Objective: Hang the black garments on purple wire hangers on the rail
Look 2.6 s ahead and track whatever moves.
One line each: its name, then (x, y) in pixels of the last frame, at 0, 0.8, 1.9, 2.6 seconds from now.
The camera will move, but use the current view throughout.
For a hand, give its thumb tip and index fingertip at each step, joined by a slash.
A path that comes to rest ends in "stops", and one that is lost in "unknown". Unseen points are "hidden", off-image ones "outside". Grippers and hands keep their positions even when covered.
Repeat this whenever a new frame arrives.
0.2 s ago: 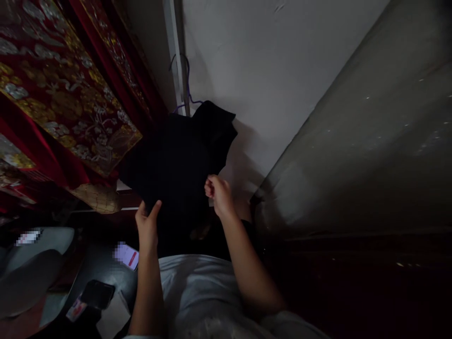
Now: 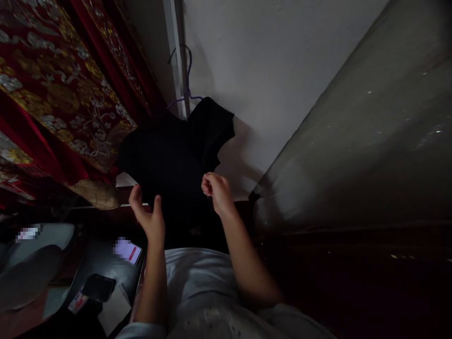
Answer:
black T-shirt: (177, 162) (179, 159) (180, 167) (192, 193)
left hand: (160, 195)/(141, 186) (201, 197)/(199, 190) unknown
right hand: (205, 175)/(205, 185) (201, 115)/(203, 129) (189, 179)/(189, 187) (190, 188)/(191, 190)

